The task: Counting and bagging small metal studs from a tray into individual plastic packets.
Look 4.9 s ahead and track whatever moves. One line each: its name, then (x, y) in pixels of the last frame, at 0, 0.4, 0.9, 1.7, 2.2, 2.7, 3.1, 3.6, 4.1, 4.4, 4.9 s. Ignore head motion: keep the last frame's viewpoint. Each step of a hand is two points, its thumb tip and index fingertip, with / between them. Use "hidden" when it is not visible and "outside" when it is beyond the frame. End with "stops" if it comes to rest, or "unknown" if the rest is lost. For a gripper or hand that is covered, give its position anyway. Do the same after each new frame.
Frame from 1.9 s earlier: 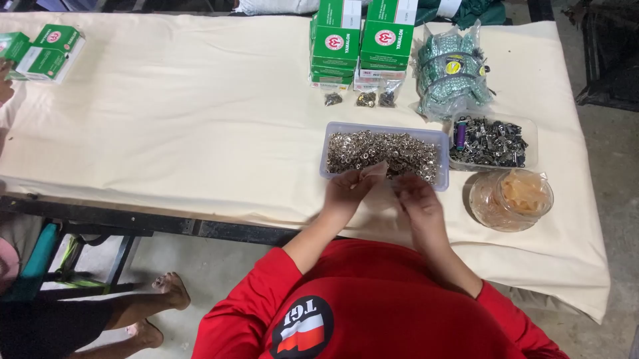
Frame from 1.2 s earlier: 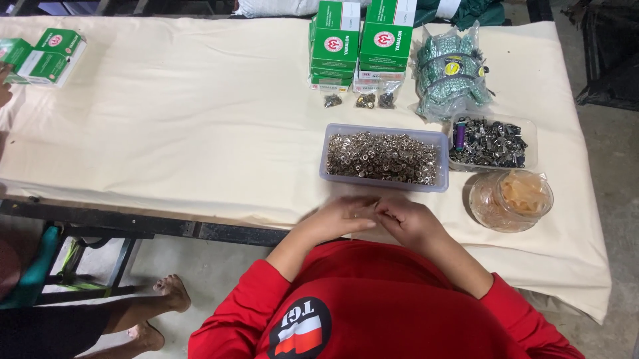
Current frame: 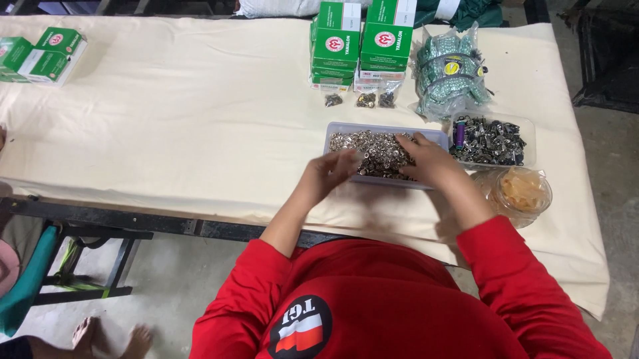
small clear plastic packet: (350, 160) (359, 141) (365, 143) (374, 149) stops
handful of metal studs: hidden hidden (427, 145) (418, 151) (397, 139) (394, 137) (393, 134) (393, 133) (392, 134) stops
left hand: (359, 166)/(361, 153) (368, 143)/(363, 125) (370, 147)/(361, 130) (377, 159)/(374, 138) stops
right hand: (402, 171)/(397, 136) (408, 162)/(400, 145) (420, 153)/(418, 139) (417, 145)/(412, 136) (398, 141)/(390, 131) (393, 138)/(386, 127) (387, 143)/(380, 132) (387, 141)/(380, 130) (388, 138)/(383, 129) (383, 141)/(378, 134) (389, 143)/(380, 131)

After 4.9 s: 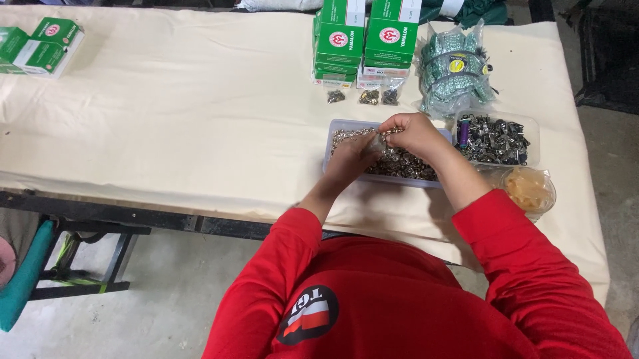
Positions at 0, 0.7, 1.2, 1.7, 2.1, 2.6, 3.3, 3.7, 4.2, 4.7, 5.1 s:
handful of metal studs: hidden hidden hidden hidden hidden hidden hidden (420, 138) (419, 138) (408, 137) (386, 135)
right hand: (392, 140)/(384, 127) (388, 145)/(377, 134) (389, 139)/(377, 129) (389, 138)/(379, 125) (396, 134)/(383, 120) (405, 107)/(373, 105) (408, 162)/(399, 145) (421, 141)/(416, 130) (417, 141)/(412, 134) (409, 131)/(405, 125) (386, 134)/(383, 126)

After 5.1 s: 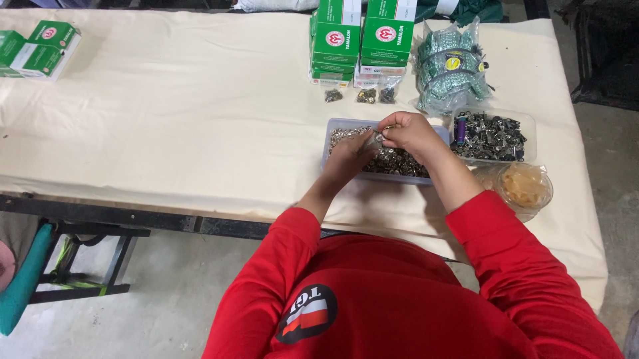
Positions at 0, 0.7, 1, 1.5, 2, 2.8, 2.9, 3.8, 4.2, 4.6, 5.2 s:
small clear plastic packet: (371, 144) (371, 144) (371, 142) (371, 142) (370, 140) (371, 133) (375, 128) (375, 144) (292, 127) (268, 134) (263, 132)
handful of metal studs: (383, 134) (386, 134) (402, 132) (386, 132) (388, 132) hidden hidden hidden hidden hidden hidden
left hand: (375, 153)/(374, 129) (377, 153)/(376, 129) (373, 152)/(371, 130) (375, 151)/(374, 128) (375, 151)/(373, 128) (369, 136)/(366, 118) (374, 134)/(379, 119) (385, 163)/(387, 146) (305, 141)/(302, 128) (263, 148)/(266, 145) (258, 141)/(244, 122)
right hand: (383, 133)/(380, 125) (388, 138)/(380, 129) (399, 127)/(393, 116) (388, 139)/(380, 126) (389, 141)/(377, 125) (398, 137)/(386, 123) (397, 128)/(384, 113) (389, 131)/(388, 124) (436, 160)/(429, 144) (539, 169)/(550, 154) (553, 169)/(553, 163)

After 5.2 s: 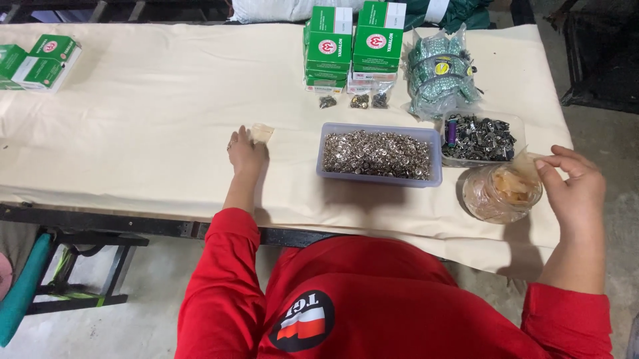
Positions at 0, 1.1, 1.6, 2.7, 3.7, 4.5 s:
small clear plastic packet: (525, 167) (389, 161) (374, 187) (370, 200) (350, 142) (362, 139)
left hand: (254, 145)/(241, 128) (377, 162)/(382, 154) (379, 176)/(375, 173) (378, 206)/(382, 201) (350, 134)/(351, 123) (367, 144)/(362, 123)
right hand: (541, 164)/(542, 159) (390, 179)/(383, 178) (386, 184)/(381, 170) (375, 214)/(372, 205) (376, 168)/(363, 147) (404, 136)/(399, 130)

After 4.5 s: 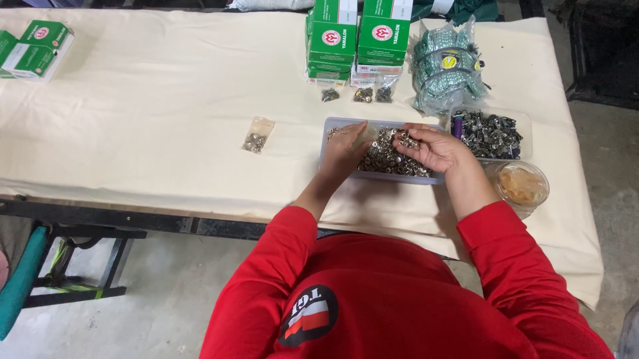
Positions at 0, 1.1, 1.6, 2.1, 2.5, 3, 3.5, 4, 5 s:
handful of metal studs: (405, 140) (391, 130) (388, 130) (399, 124) (392, 122) (392, 125) (390, 125) (394, 125) (385, 127)
right hand: (409, 133)/(404, 127) (388, 136)/(384, 124) (388, 136)/(382, 124) (394, 130)/(391, 116) (384, 124)/(383, 116) (389, 131)/(384, 121) (386, 129)/(381, 119) (394, 129)/(387, 115) (385, 134)/(376, 122)

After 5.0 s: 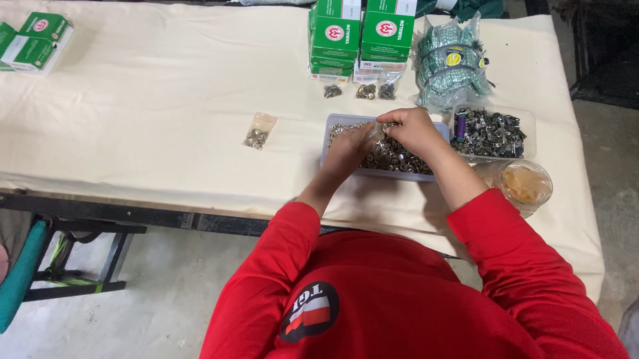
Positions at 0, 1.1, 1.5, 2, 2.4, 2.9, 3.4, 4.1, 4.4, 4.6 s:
right hand: (389, 131)/(379, 119) (395, 123)/(390, 111) (390, 127)/(377, 117) (395, 97)/(376, 97) (401, 163)/(391, 145) (407, 135)/(404, 126) (392, 130)/(385, 119) (386, 124)/(374, 113) (392, 126)/(378, 100) (393, 127)/(378, 100)

